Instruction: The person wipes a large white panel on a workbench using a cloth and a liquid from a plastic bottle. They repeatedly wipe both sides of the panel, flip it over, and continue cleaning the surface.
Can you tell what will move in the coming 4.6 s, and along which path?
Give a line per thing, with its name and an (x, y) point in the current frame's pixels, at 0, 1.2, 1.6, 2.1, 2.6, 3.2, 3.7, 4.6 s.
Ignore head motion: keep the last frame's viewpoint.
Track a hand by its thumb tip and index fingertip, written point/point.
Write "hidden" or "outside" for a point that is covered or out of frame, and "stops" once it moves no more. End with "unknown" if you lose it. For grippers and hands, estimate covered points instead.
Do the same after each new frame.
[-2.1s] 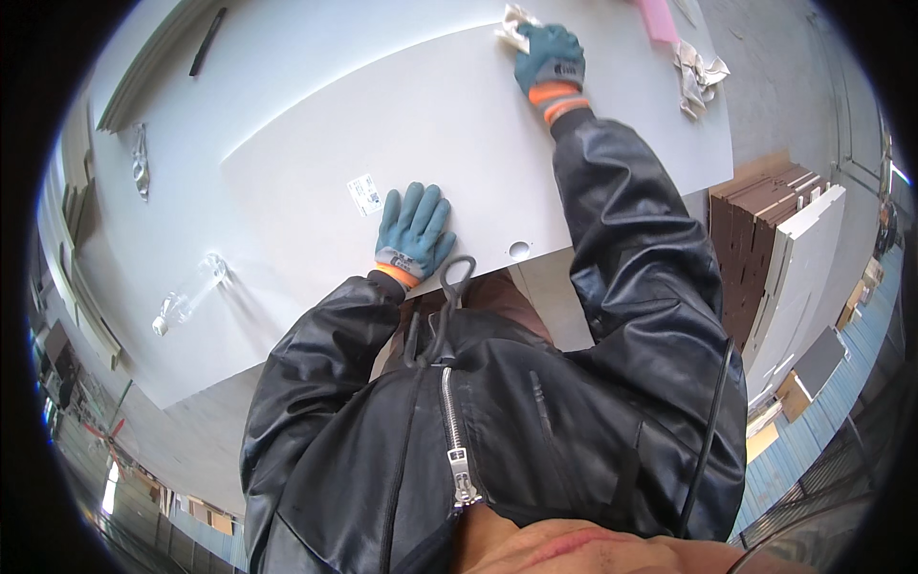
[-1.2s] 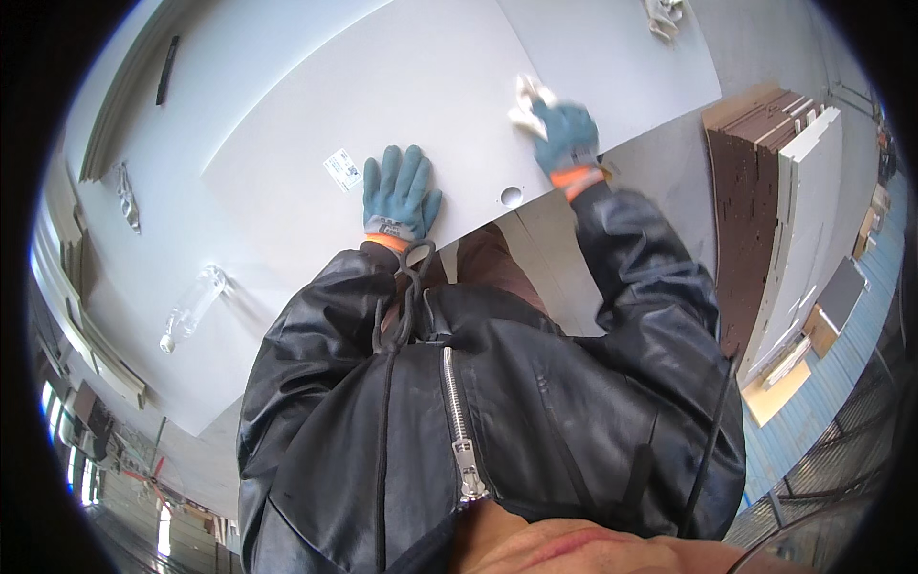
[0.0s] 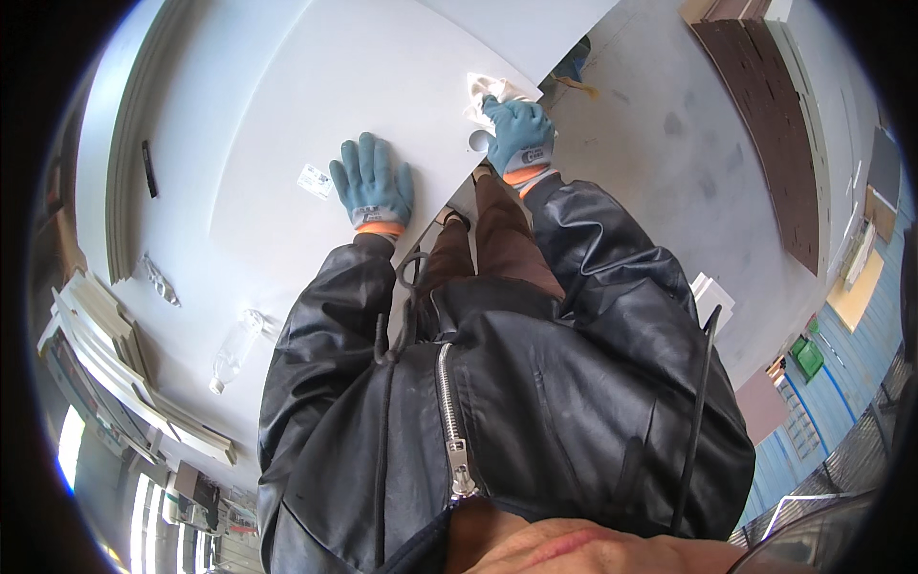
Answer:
white wiping cloth: (489, 96) (442, 29) (336, 135) (261, 256) outside (351, 130) (257, 273) (267, 64)
left hand: (400, 171)/(381, 146) (297, 269)/(279, 267) (260, 318)/(265, 302) (305, 296)/(294, 302) (320, 286)/(312, 290) (262, 381)/(257, 356) (318, 274)/(296, 289) (322, 269)/(299, 278)
right hand: (494, 118)/(492, 97) (432, 56)/(430, 41) (371, 356)/(369, 352) (272, 267)/(258, 260) outside (416, 368)/(414, 363) (262, 268)/(254, 263) (304, 56)/(300, 50)

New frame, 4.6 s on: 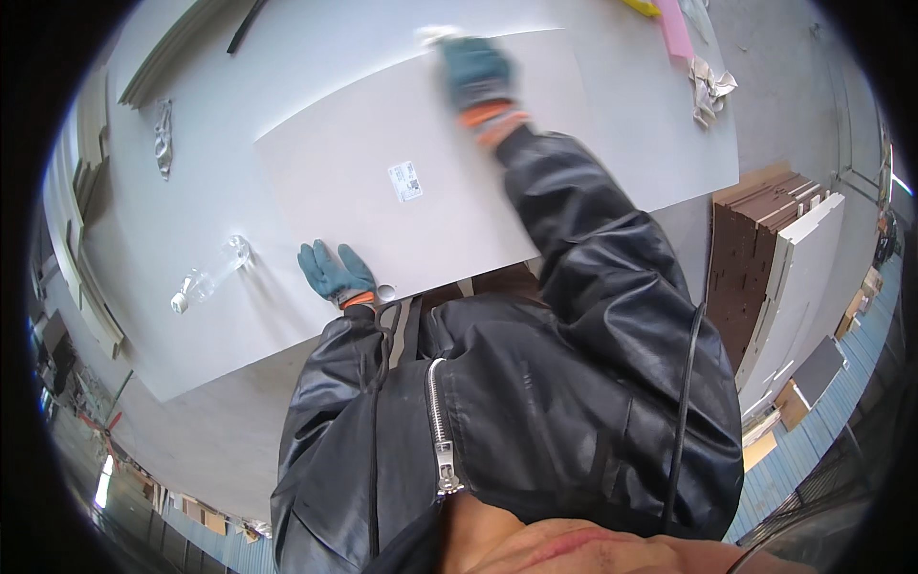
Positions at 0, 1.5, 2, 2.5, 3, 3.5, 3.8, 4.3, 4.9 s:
white wiping cloth: (442, 37) (618, 240) (609, 270) (592, 282) (666, 141) (400, 346) (385, 293) (552, 113) (617, 120)
left hand: (342, 248)/(317, 243) (340, 245)/(315, 240) (552, 281)/(539, 243) (576, 344)/(586, 298) (377, 244)/(371, 231) (331, 259)/(321, 253) (330, 256)/(322, 250) (390, 252)/(374, 229) (395, 253)/(382, 233)
right hand: (475, 61)/(476, 53) (632, 249)/(624, 243) (610, 280)/(617, 264) (586, 304)/(591, 284) (658, 156)/(662, 141) (429, 316)/(419, 309) (422, 292)/(398, 279) (559, 141)/(556, 126) (611, 130)/(614, 126)

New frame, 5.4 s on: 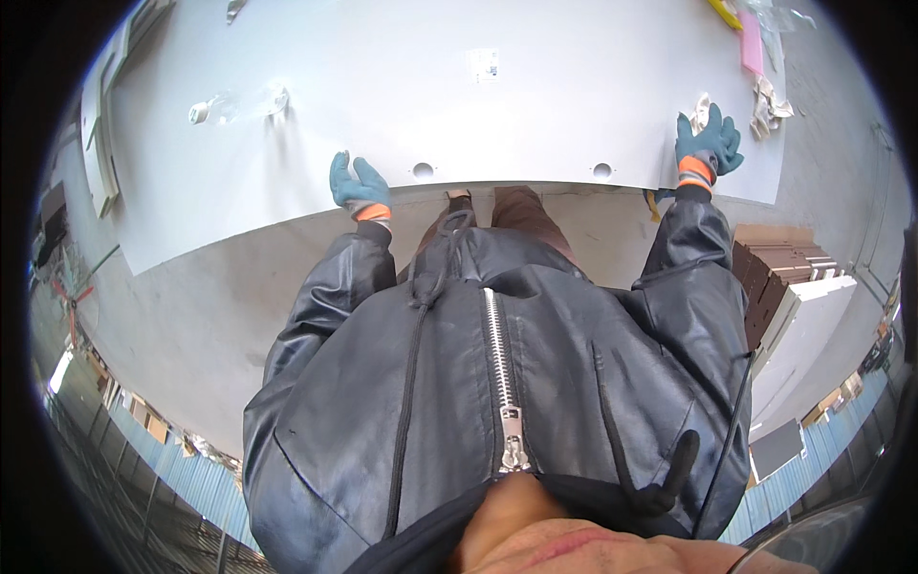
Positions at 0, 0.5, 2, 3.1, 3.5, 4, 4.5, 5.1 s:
large white panel: (502, 83) (518, 77) (495, 136) (503, 8) outside outside (512, 23) (498, 18)
white wiping cloth: (700, 115) (707, 136) stops
left hand: (364, 157)/(351, 151) (376, 152)/(356, 151) (353, 170)/(353, 190) (248, 73)/(216, 83) (219, 65)/(217, 57) (146, 38)/(180, 25) (157, 30)/(160, 7) (162, 63)/(164, 44)
right hand: (681, 122)/(712, 107) (640, 134)/(662, 125) (661, 167)/(649, 186) (723, 25)/(723, 21) (718, 27)/(720, 20) (606, 50)/(641, 50) (362, 235)/(348, 201) (310, 173)/(311, 133)

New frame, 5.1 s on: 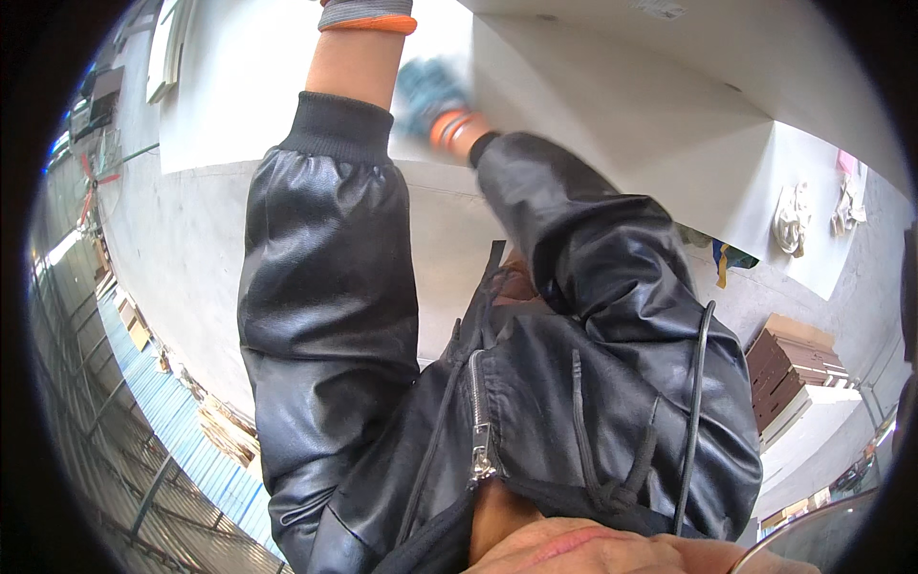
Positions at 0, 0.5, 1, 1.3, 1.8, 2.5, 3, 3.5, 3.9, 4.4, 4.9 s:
large white panel: (674, 29) (668, 68) (615, 149) (617, 152) (605, 126) stops
white wiping cloth: (792, 218) (792, 218) (792, 218) (792, 218) (794, 201) (725, 88) (487, 4) (456, 18) (444, 47) (435, 129) (433, 162)
right hand: (395, 119)/(409, 78) (533, 232)/(527, 219) (735, 300)/(721, 264) (744, 274)/(756, 278) (776, 212)/(788, 202) (700, 108)/(722, 91) (515, 25)/(502, 2) (491, 33)/(472, 15) (483, 44)/(460, 30) (473, 160)/(449, 148) (465, 177)/(444, 164)

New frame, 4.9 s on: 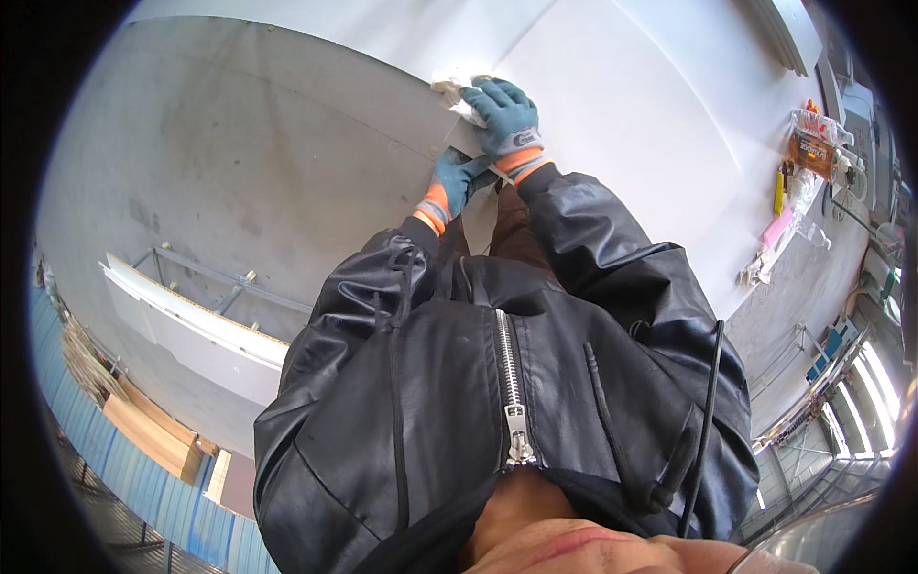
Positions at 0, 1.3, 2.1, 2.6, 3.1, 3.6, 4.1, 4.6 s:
white wiping cloth: (458, 92) (456, 77) (507, 176) (533, 234) (481, 105) (668, 334) (490, 94) (703, 298)
left hand: (482, 157)/(483, 141) (412, 138)/(482, 143) (425, 130)/(481, 140) (417, 106)/(461, 123) (438, 94)/(447, 93) (429, 88)/(436, 93) (418, 86)/(427, 87) (424, 99)/(427, 95)
right hand: (470, 119)/(459, 98) (472, 94)/(464, 73) (610, 4)/outside (539, 245)/(531, 226) (466, 135)/(469, 113) (659, 331)/(669, 333) (470, 114)/(470, 94) (694, 294)/(705, 294)

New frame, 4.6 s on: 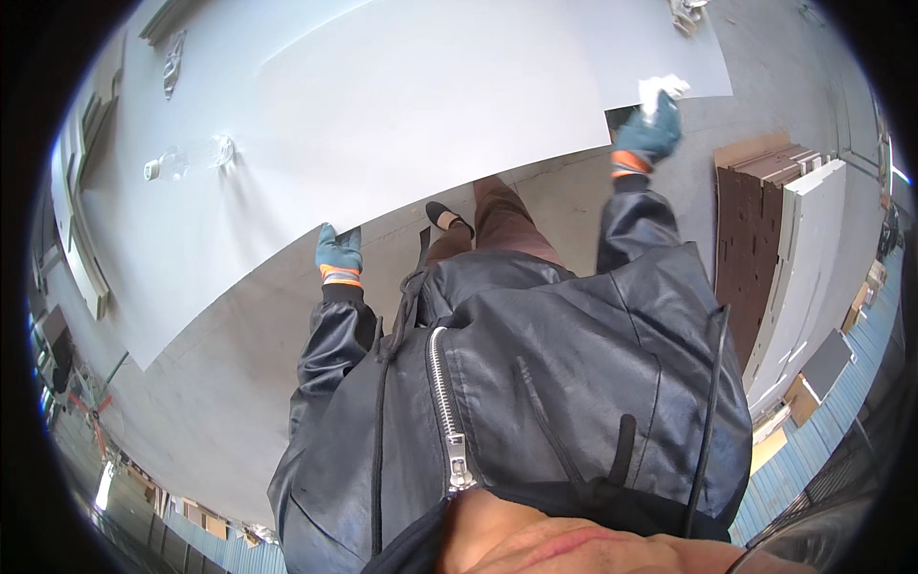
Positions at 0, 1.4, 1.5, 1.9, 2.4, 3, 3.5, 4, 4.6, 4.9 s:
white wiping cloth: (661, 92) outside (601, 6) (328, 45) outside outside (548, 5) outside (579, 86) outside
left hand: (325, 225)/(327, 217) (360, 170)/(333, 159) (360, 170)/(333, 159) (373, 76)/(359, 73) (398, 63)/(371, 51) (412, 74)/(387, 55) stops
right hand: (646, 100)/(654, 88) (531, 13)/(534, 6) (569, 11)/(572, 7) (350, 54)/(339, 44) (563, 3)/outside outside (557, 30)/(544, 10) (546, 3)/outside (580, 110)/(576, 95) outside

